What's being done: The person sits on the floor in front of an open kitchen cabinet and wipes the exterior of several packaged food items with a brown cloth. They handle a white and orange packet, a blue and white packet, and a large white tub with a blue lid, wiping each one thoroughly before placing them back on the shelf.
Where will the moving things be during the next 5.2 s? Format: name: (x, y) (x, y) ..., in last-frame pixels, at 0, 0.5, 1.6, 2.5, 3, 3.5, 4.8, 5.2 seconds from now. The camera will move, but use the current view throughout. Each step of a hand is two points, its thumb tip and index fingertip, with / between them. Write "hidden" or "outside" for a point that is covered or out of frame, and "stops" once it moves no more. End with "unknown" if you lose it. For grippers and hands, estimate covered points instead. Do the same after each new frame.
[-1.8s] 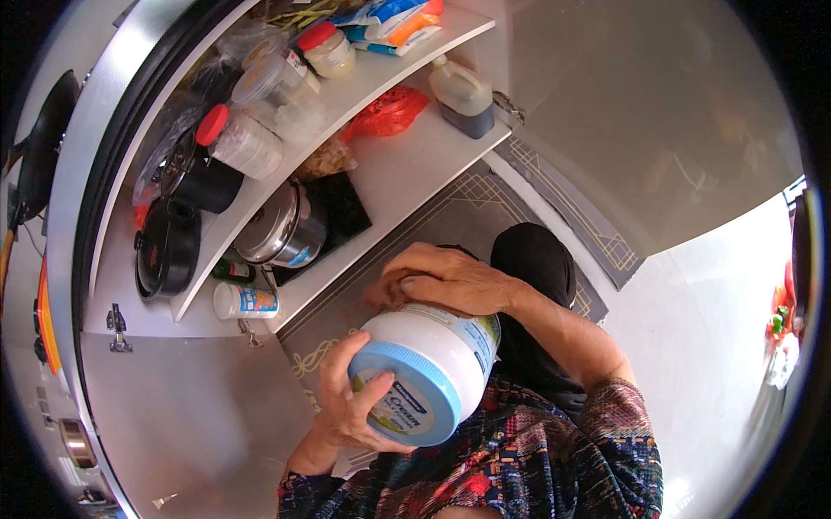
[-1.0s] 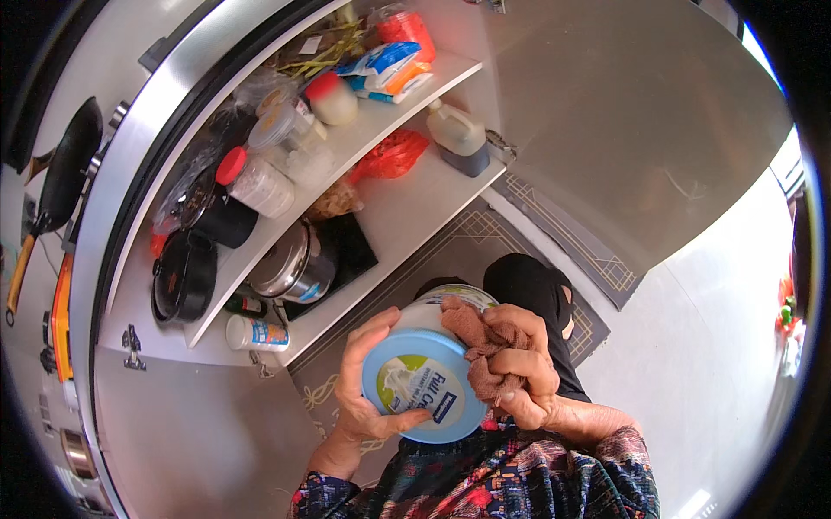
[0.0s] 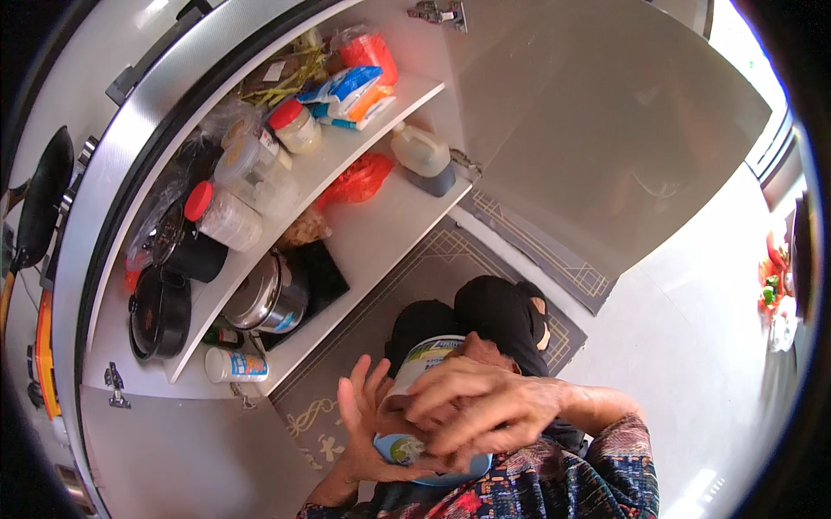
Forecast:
white milk powder tub with blue lid: (431, 409) (439, 428) (430, 407) (433, 412) (453, 406) (465, 365) (414, 296) (357, 234)
brown cloth: (413, 418) (395, 388) (429, 321) (432, 338) (483, 330) (519, 303) (421, 184) (426, 206)
left hand: (436, 469)/(344, 378) (435, 470)/(356, 371) (425, 473)/(406, 395) (408, 463)/(358, 372) (381, 408)/(375, 361) (402, 347)/(427, 323) (385, 274)/(430, 257) (344, 257)/(389, 222)
right hand: (467, 443)/(436, 442) (441, 413)/(406, 397) (454, 330)/(444, 314) (455, 357)/(439, 335) (501, 359)/(484, 329) (515, 328)/(511, 307) (443, 200)/(425, 197) (435, 243)/(437, 184)

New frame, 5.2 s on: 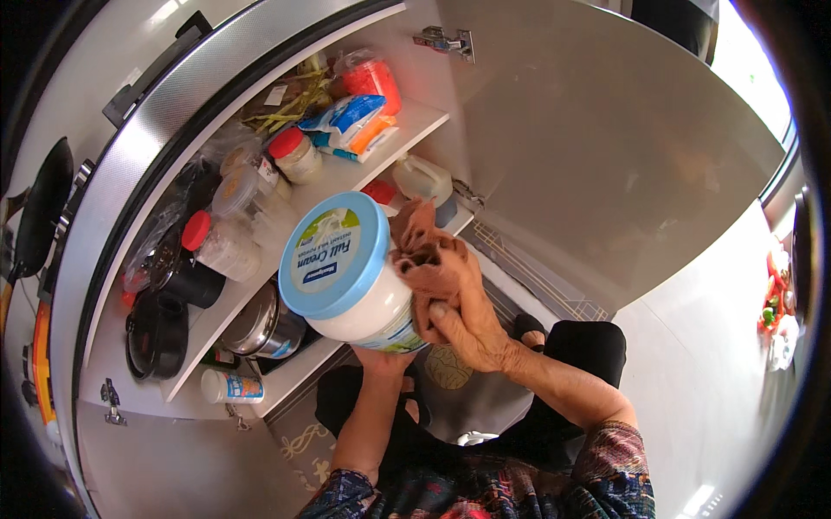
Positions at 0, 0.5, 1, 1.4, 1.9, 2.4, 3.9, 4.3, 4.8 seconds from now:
white milk powder tub with blue lid: (356, 276) (383, 273) (400, 271) (447, 328) (482, 355) (424, 280) (428, 301) (429, 297) (418, 261)
brown cloth: (426, 259) (458, 241) (472, 220) (448, 232) (454, 271) (480, 222) (509, 248) (465, 249) (467, 264)
left hand: (342, 298)/(388, 265) (349, 304)/(400, 270) (357, 307)/(405, 275) (390, 310)/(437, 292) (404, 329)/(445, 319) (364, 312)/(407, 280) (394, 325)/(404, 285) (396, 325)/(404, 277) (356, 309)/(395, 266)
right hand: (434, 298)/(438, 237) (465, 239)/(451, 231) (476, 233)/(469, 205) (475, 242)/(457, 242) (487, 274)/(469, 262) (481, 262)/(481, 213) (416, 276)/(417, 251) (433, 297)/(427, 261) (459, 287)/(470, 257)

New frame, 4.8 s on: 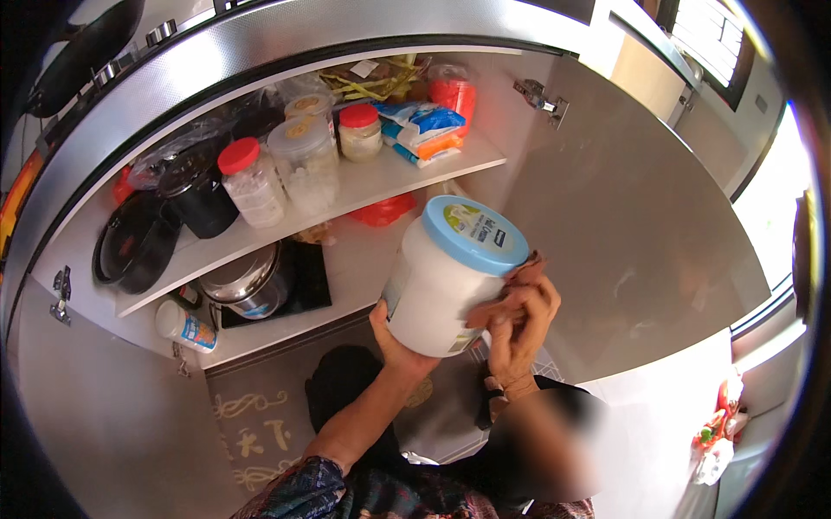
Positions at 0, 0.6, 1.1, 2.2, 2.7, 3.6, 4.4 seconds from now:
white milk powder tub with blue lid: (449, 278) (410, 264) (414, 253) (409, 251) (395, 261) (403, 264) (428, 306)
brown cloth: (509, 296) (442, 283) (411, 297) (411, 316) (462, 259) (457, 317) (484, 318)
left hand: (377, 299)/(422, 274) (345, 299)/(400, 264) (344, 313)/(391, 281) (332, 303)/(390, 266) (328, 300)/(367, 264) (324, 300)/(368, 269) (366, 302)/(396, 294)
right hand: (494, 313)/(513, 290) (430, 309)/(439, 276) (397, 342)/(382, 318) (412, 331)/(406, 316) (443, 285)/(475, 250) (472, 283)/(476, 257) (486, 306)/(477, 266)

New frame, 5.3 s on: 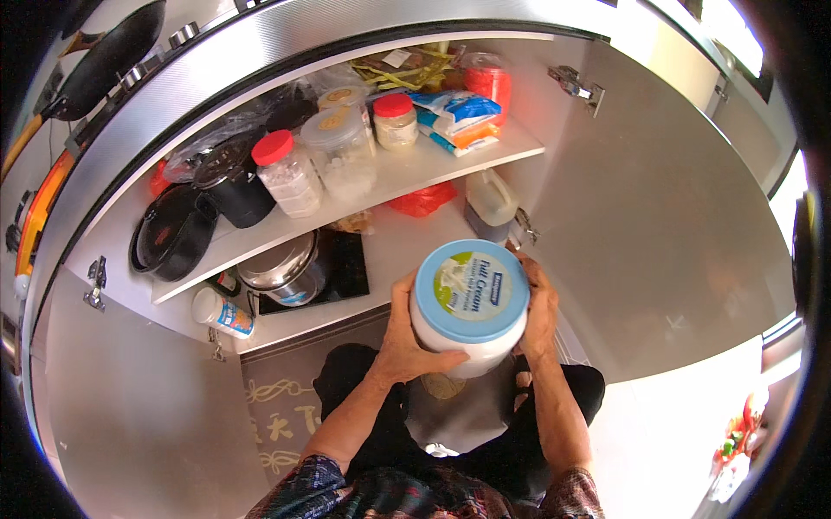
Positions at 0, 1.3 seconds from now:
white milk powder tub with blue lid: (469, 309) (409, 333)
brown cloth: (525, 305) (461, 339)
left hand: (466, 359)/(425, 266) (419, 399)/(404, 261)
right hand: (536, 276)/(511, 257) (468, 361)/(474, 290)

